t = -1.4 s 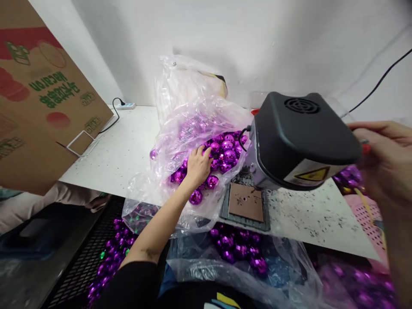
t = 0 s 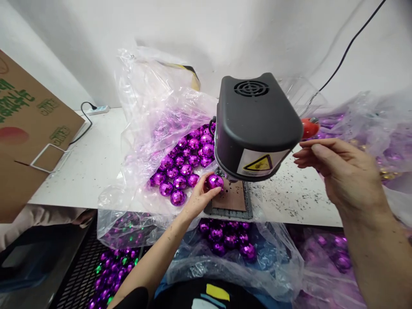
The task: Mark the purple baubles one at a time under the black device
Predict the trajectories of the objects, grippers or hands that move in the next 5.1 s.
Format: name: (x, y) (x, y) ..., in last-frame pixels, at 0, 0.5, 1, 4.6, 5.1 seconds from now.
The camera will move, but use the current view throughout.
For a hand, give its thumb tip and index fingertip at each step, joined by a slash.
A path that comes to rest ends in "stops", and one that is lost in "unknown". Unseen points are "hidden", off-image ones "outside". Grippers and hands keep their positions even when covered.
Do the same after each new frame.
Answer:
red lever handle: (309, 129) (309, 129) (305, 131) (321, 123) hidden
purple faceted bauble: (215, 183) (228, 189) (230, 189) hidden hidden
purple faceted bauble: (178, 197) (178, 197) (178, 197) (214, 196) (214, 190)
left hand: (221, 186)/(216, 173) (228, 195)/(228, 180) (235, 191)/(231, 184) (209, 190)/(214, 187) (212, 187)/(213, 181)
right hand: (309, 146)/(302, 143) (308, 149)/(300, 148) (322, 121)/(288, 121) (291, 114)/(292, 123) (283, 117)/(290, 121)

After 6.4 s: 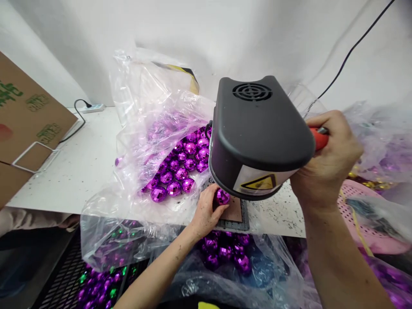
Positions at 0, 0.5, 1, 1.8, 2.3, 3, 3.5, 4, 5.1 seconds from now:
red lever handle: (319, 139) (321, 138) (317, 139) (329, 135) (329, 137) (313, 194) (303, 230) (295, 230) (325, 138)
purple faceted bauble: (223, 197) (219, 195) (220, 197) (225, 199) (225, 198) (224, 197) (225, 198) (226, 197) (214, 227)
left hand: (225, 203)/(222, 187) (223, 202)/(219, 186) (223, 202)/(220, 188) (230, 205)/(228, 192) (233, 205)/(227, 190) (233, 204)/(228, 194) (233, 204)/(229, 196) (232, 204)/(229, 191) (221, 235)/(218, 211)

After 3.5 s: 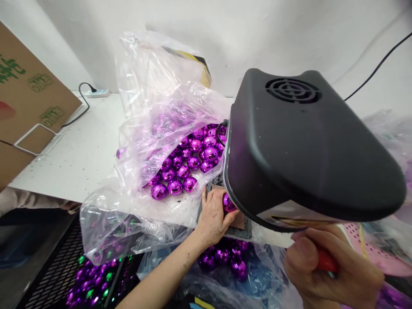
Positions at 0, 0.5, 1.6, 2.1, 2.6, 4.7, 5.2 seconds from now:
red lever handle: (326, 260) (314, 257) (376, 157) (376, 152) (368, 159) hidden hidden
purple faceted bauble: (229, 203) (230, 201) (215, 232) hidden hidden hidden hidden
left hand: (238, 210)/(234, 200) (236, 210)/(234, 195) (222, 241)/(221, 216) (214, 135)/(215, 134) (224, 129)/(222, 130) unknown
right hand: (292, 232)/(294, 238) (284, 231)/(283, 228) (331, 141)/(328, 143) (322, 148)/(327, 147) (326, 145)/(325, 146) unknown

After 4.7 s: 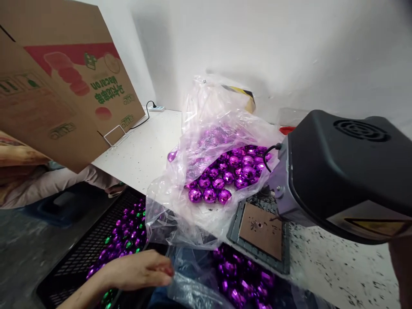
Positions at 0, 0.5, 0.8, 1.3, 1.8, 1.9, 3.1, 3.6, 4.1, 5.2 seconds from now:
red lever handle: hidden hidden hidden outside outside outside outside outside (400, 304) outside
purple faceted bauble: (210, 195) (213, 194) (214, 193) (238, 214) (247, 227) (249, 224) (264, 224) (264, 225) (265, 224) (262, 230)

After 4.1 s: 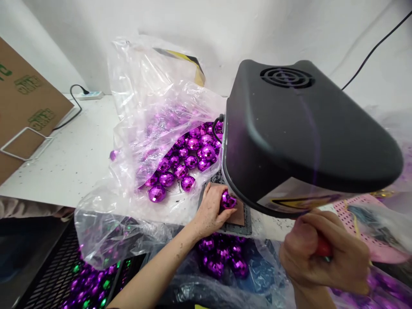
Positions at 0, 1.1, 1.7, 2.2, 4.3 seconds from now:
red lever handle: (323, 246) (372, 136) (373, 137) (374, 137) (315, 246)
purple faceted bauble: (229, 200) (225, 208) hidden hidden hidden
purple faceted bauble: (188, 183) (188, 183) (191, 183) (192, 199) (228, 199)
left hand: (233, 208)/(233, 191) (232, 221)/(228, 197) (187, 191)/(196, 177) (186, 194)/(194, 183) (235, 208)/(232, 194)
right hand: (292, 219)/(288, 217) (340, 121)/(331, 138) unknown

